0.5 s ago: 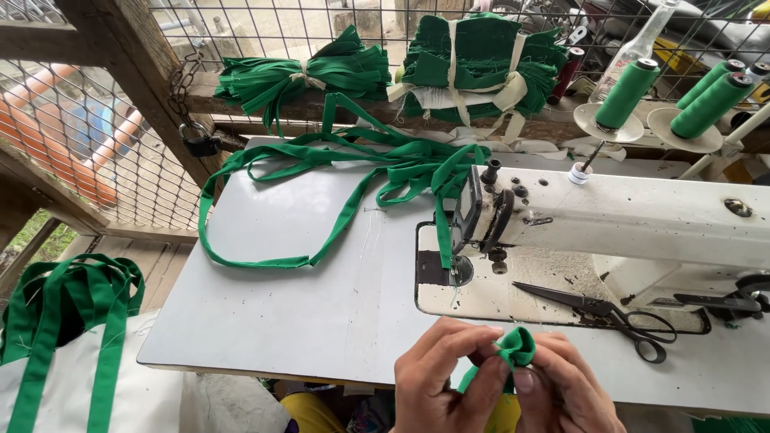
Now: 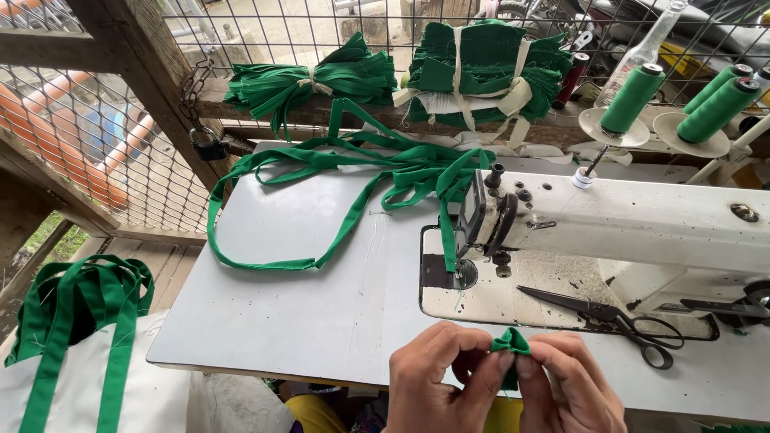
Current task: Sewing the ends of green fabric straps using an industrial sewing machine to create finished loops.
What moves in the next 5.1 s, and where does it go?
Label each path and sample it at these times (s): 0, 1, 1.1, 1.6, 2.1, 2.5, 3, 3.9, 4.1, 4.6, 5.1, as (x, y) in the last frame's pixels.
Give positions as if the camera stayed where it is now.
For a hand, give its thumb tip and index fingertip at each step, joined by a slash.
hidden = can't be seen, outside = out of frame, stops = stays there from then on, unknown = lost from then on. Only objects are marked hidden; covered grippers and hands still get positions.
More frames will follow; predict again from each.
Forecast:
short green fabric strip: (510, 358) (489, 360) (488, 362) (496, 376) (500, 358) (498, 348) (501, 346) (470, 349) (458, 368) (444, 360) (442, 380)
left hand: (509, 350)/(494, 356) (484, 343)/(480, 346) (491, 347)/(479, 355) (499, 362)/(500, 350) (488, 352)/(491, 345) (490, 350)/(491, 349) (495, 347)/(502, 348) (455, 357)/(473, 331) (472, 370)/(459, 305) (448, 314)/(447, 314) (445, 326)/(445, 325)
right hand: (524, 348)/(521, 349) (501, 347)/(497, 338) (499, 350)/(500, 342) (512, 360)/(516, 342) (510, 365)/(510, 349) (512, 341)/(512, 351) (510, 338)/(512, 349) (480, 341)/(479, 334) (474, 360)/(469, 358) (440, 362)/(460, 358) (440, 380)/(429, 389)

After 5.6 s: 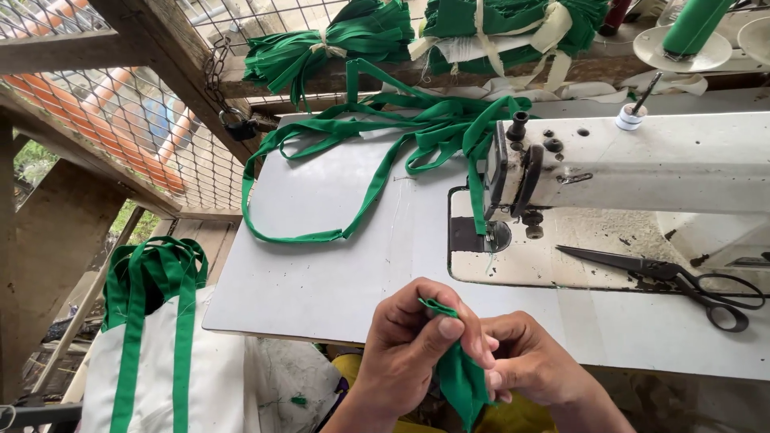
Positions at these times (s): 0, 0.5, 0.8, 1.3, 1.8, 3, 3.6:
short green fabric strip: (458, 370) (446, 350) (451, 359) (460, 355) (479, 330) (488, 309) (484, 308)
left hand: (457, 321)/(462, 318) (432, 292)/(438, 289) (440, 298)/(445, 295) (471, 297)/(475, 295) (482, 268)/(481, 275) (489, 250)/(481, 251) (479, 252)/(476, 256)
right hand: (482, 374)/(489, 374) (461, 343)/(462, 336) (473, 362)/(471, 333) (467, 353)/(476, 356) (487, 342)/(480, 329) (491, 297)/(484, 287) (489, 287)/(480, 278)

